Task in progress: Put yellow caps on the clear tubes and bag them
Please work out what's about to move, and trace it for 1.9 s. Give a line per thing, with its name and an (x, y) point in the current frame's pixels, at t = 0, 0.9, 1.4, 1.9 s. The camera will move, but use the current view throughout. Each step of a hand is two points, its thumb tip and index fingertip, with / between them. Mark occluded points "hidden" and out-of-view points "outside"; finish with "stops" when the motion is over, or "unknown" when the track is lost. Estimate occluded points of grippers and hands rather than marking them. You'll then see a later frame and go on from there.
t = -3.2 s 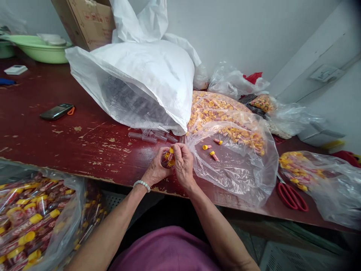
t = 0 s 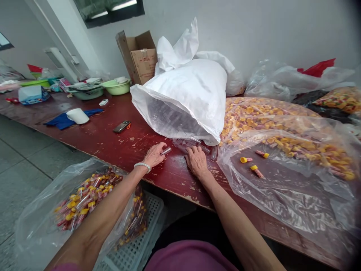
clear plastic tube: (166, 151) (178, 161) (178, 158) (178, 156)
clear plastic tube: (182, 148) (185, 157) (180, 155) (189, 157)
left hand: (163, 155)/(167, 146) (179, 168)/(184, 163) (176, 144)/(173, 144) (175, 157)/(177, 155)

